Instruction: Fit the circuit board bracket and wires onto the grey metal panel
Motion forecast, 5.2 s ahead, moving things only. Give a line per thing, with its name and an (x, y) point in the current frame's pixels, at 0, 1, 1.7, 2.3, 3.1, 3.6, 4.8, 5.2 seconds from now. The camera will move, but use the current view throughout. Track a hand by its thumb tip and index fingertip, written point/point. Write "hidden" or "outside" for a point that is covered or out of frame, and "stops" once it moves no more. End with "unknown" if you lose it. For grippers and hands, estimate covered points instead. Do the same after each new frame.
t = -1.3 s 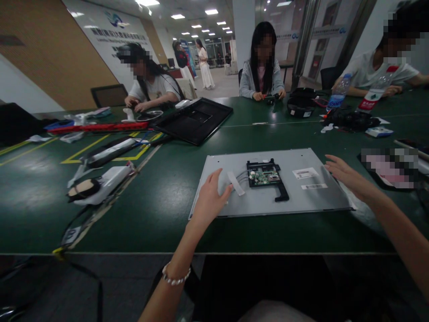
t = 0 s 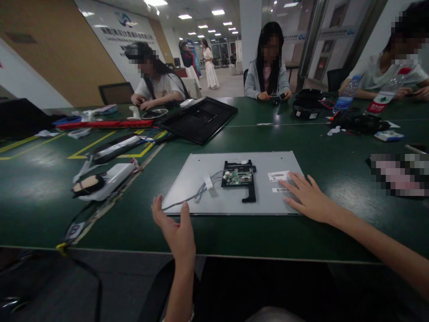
grey metal panel: (236, 184) hidden (193, 177) stops
black circuit board bracket with wires: (239, 177) (239, 177) (197, 169) (190, 163) stops
long white tape strip: (208, 182) (208, 182) (208, 182) (208, 182) hidden hidden (165, 142) (185, 143)

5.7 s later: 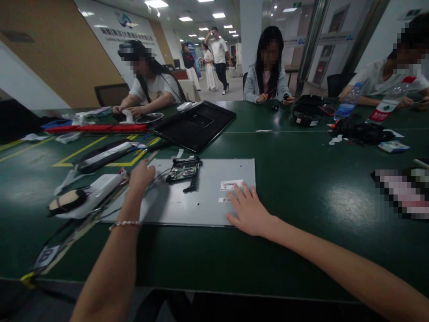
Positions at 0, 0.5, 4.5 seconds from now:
black circuit board bracket with wires: (184, 171) (186, 171) (249, 182)
left hand: (155, 167)/(150, 161) (193, 159)/(193, 161) unknown
right hand: (225, 216)/(228, 193) (224, 216)/(229, 193) (295, 177)/(285, 175)

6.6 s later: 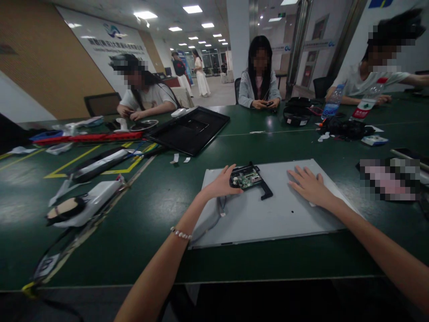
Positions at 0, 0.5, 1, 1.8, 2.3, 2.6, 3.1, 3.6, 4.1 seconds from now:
black circuit board bracket with wires: (247, 179) (261, 188) (267, 193) stops
short white tape strip: (187, 160) (187, 160) (187, 160) (187, 160) (191, 158) (194, 156) (266, 167) (272, 174) (272, 175)
left hand: (243, 192)/(237, 164) (254, 202)/(250, 171) (258, 210)/(256, 173) (239, 193)/(241, 169) unknown
right hand: (292, 183)/(289, 173) (292, 183)/(290, 173) (293, 184)/(292, 173) (281, 204)/(274, 175) (280, 204)/(274, 174) (280, 203)/(274, 173) (280, 203)/(275, 172) stops

